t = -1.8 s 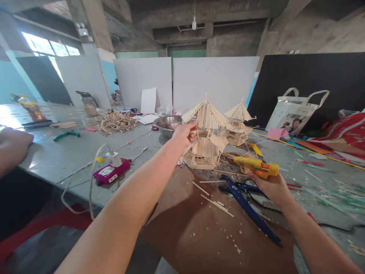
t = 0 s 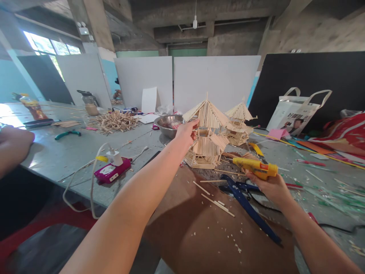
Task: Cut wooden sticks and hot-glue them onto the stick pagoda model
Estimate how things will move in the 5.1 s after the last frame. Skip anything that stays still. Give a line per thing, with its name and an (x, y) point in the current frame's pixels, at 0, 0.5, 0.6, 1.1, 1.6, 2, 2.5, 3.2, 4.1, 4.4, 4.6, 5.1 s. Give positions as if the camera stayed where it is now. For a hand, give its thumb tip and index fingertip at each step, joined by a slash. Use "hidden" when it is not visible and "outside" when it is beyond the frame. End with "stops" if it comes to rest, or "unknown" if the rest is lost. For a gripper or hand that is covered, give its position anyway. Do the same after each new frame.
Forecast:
yellow hot glue gun: (257, 166) (257, 166) (257, 166) (270, 152) (227, 105) (211, 104) (210, 106) (209, 105) (285, 151) (283, 163) (282, 164) (278, 163)
left hand: (201, 119)/(197, 123) (199, 117)/(198, 123) (199, 118)/(198, 124) (194, 124)/(196, 126) stops
right hand: (247, 174)/(248, 168) (247, 175)/(247, 168) (247, 175)/(248, 168) (257, 160)/(258, 160) (221, 114)/(229, 123) (207, 114)/(219, 119) (205, 116)/(218, 118) (202, 116)/(218, 117) (288, 150)/(279, 152) (285, 162)/(279, 163) (290, 162)/(276, 163) (284, 163)/(273, 164)

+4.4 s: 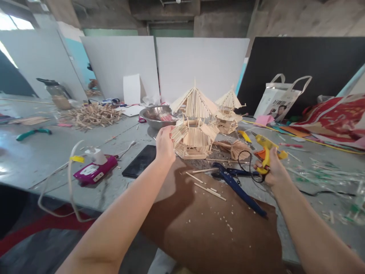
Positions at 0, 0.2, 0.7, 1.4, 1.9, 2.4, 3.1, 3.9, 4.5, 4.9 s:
thin wooden stick: (194, 177) (194, 177) (196, 177) (182, 118) (183, 114) (185, 111) stops
right hand: (270, 147)/(264, 148) (274, 147)/(262, 149) (269, 148)/(259, 150) (266, 150)/(258, 151) stops

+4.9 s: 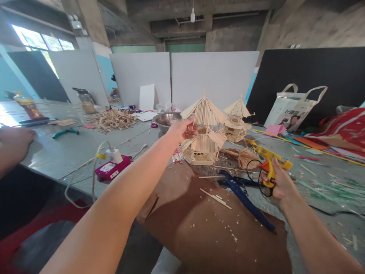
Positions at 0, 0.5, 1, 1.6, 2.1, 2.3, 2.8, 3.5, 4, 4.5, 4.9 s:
yellow hot glue gun: (270, 158) (270, 158) (270, 158) (270, 158) (268, 161) (267, 163) (263, 168) stops
blue-handled cutter: (240, 192) (240, 192) (240, 192) (240, 192) (240, 192) (240, 192) (240, 192) (240, 192) (244, 192) (246, 172) (252, 161)
thin wooden stick: (195, 116) (195, 116) (195, 116) (194, 120) (196, 125) (196, 127) (203, 139) (232, 176) (228, 171) (222, 165) (222, 161)
left hand: (194, 118)/(197, 124) (196, 121)/(197, 126) (195, 121)/(196, 126) (195, 124)/(195, 128) (195, 125)/(194, 128) (193, 128)/(192, 131) (204, 143)/(202, 148) (229, 181)/(225, 185) (226, 176)/(223, 180) (220, 170)/(217, 173) (221, 167)/(220, 170)
right hand: (273, 158)/(266, 162) (274, 159)/(267, 163) (274, 159)/(266, 162) (273, 159)/(266, 162) (269, 159)/(266, 162) (269, 164)/(266, 165) (264, 169)/(272, 178) (239, 169)/(237, 172) (233, 177)/(238, 177) (245, 179)/(249, 179) (250, 172)/(259, 184)

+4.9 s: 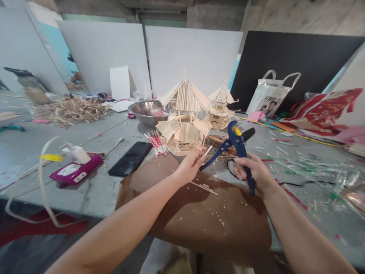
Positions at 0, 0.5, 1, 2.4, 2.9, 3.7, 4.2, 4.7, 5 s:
blue-handled cutter: (236, 149) (232, 152) (225, 157) (221, 158) (219, 160) (215, 162) stops
thin wooden stick: (207, 151) (212, 156) (207, 154) (204, 154) (205, 157) stops
left hand: (205, 158)/(205, 161) (210, 161)/(210, 165) (202, 159)/(205, 161) (204, 160)/(202, 169) (205, 160)/(204, 163) (205, 157)/(207, 164) (206, 157)/(206, 166) (206, 159)/(210, 161) (208, 160)/(207, 166)
right hand: (235, 160)/(243, 171) (228, 166)/(220, 154) (226, 169)/(224, 151) (225, 171)/(222, 156) (224, 172)/(221, 162) (222, 174)/(216, 160) (222, 175)/(219, 165) (220, 174)/(217, 162) (220, 174)/(216, 159)

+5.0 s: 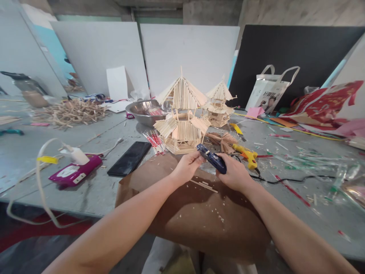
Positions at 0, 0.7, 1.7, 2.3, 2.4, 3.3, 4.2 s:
right hand: (219, 171)/(214, 157) (220, 174)/(215, 159) (220, 173)/(214, 159) (219, 170)/(216, 160) (219, 170)/(215, 158) (220, 172)/(217, 164) (220, 170)/(218, 161)

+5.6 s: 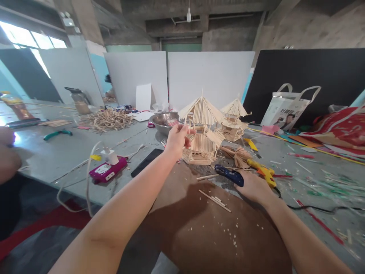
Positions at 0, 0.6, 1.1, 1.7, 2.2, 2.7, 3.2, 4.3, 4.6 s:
yellow hot glue gun: (263, 171) (263, 171) (263, 171) (263, 171) (262, 168) (263, 168) (270, 158) (261, 158) (248, 164)
blue-handled cutter: (230, 175) (230, 176) (229, 177) (229, 178) (241, 185) stops
thin wooden stick: (185, 123) (191, 118) (192, 118) (192, 117) (192, 133) (216, 157) stops
left hand: (189, 125)/(188, 130) (193, 119)/(193, 123) (194, 118)/(193, 122) (195, 118)/(194, 122) (195, 136)/(196, 139) (215, 164)/(215, 166) (215, 164)/(211, 166) (214, 163)/(215, 167) (213, 161)/(214, 167)
right hand: (236, 183)/(236, 175) (232, 185)/(235, 174) (229, 186)/(234, 172) (228, 184)/(233, 171) (267, 165)/(266, 166) (264, 169)/(272, 173) (270, 161)/(272, 165) (254, 166)/(253, 166) (242, 172)/(243, 173)

